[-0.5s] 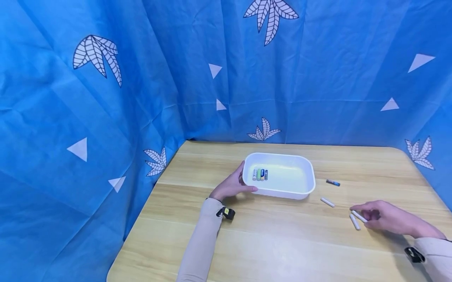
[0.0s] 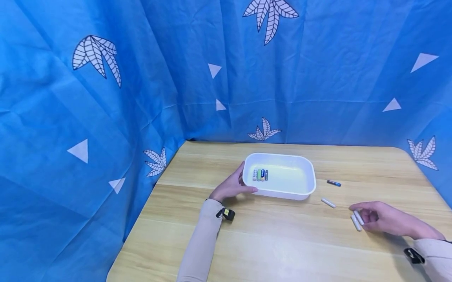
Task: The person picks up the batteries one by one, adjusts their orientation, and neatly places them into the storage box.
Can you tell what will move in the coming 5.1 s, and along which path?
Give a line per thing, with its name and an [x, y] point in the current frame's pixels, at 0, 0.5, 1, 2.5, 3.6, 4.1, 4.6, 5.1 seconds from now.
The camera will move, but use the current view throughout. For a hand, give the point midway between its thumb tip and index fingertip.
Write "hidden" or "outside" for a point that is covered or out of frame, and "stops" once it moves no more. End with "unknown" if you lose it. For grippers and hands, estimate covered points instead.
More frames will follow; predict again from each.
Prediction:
white battery: [359, 218] [358, 217] [361, 211] [308, 166] [274, 163] [271, 169] [270, 174] [269, 176]
right hand: [354, 219] [355, 219] [357, 214] [304, 169] [271, 167] [268, 172] [269, 175] [267, 178]

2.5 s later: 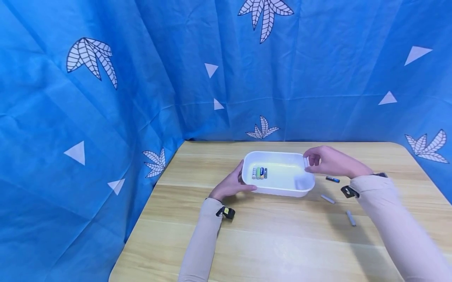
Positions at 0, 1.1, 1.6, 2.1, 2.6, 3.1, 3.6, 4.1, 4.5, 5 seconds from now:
white battery: [306, 162] [273, 161] [270, 166] [269, 171] stops
right hand: [303, 166] [270, 164] [267, 169] [268, 173] [266, 175] [265, 176] [265, 176] [266, 177] [266, 171] [274, 162]

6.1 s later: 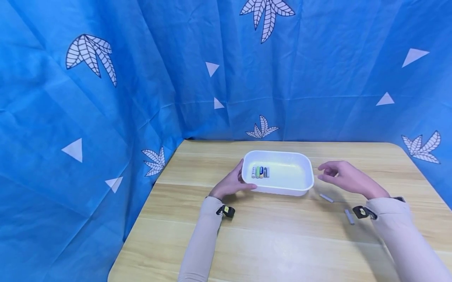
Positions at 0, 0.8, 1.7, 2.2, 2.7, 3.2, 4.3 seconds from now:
white battery: [350, 216] [350, 216] [349, 217] [346, 206] [326, 182] [300, 165] [276, 164]
right hand: [317, 174] [339, 208] [346, 221] [343, 210] [323, 185] [297, 169] [273, 169]

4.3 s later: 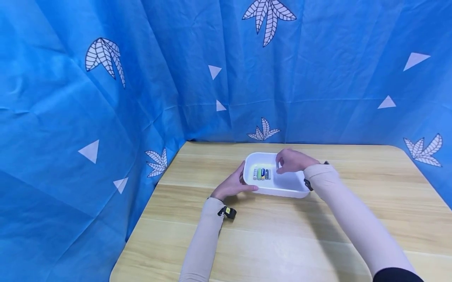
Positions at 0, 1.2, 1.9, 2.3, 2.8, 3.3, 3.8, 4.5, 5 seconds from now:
white battery: [278, 165] [272, 173] stops
right hand: [274, 170] [271, 177] [270, 177] [270, 177] [268, 166] [282, 159] [304, 164] [318, 181] [321, 198]

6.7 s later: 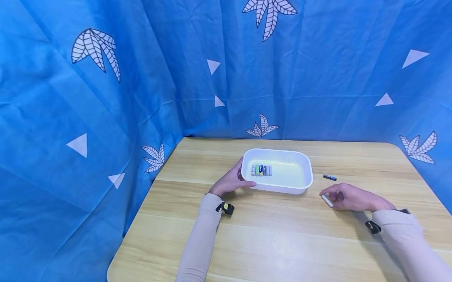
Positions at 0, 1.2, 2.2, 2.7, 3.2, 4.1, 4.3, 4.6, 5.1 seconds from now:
white battery: [327, 201] [319, 175] [291, 157] [280, 159] [275, 163] [273, 169] stops
right hand: [325, 202] [315, 179] [287, 162] [275, 162] [270, 166] [272, 173] stops

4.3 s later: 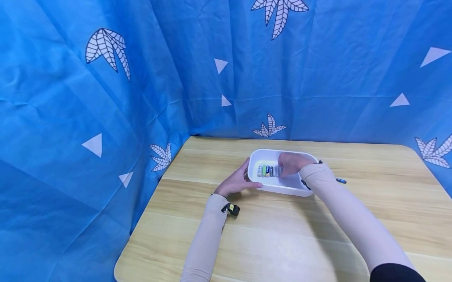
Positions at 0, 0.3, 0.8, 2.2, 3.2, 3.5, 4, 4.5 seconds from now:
right hand: [278, 174] [278, 175] [278, 175] [291, 157] [328, 163] [330, 170] [334, 181] [338, 181]

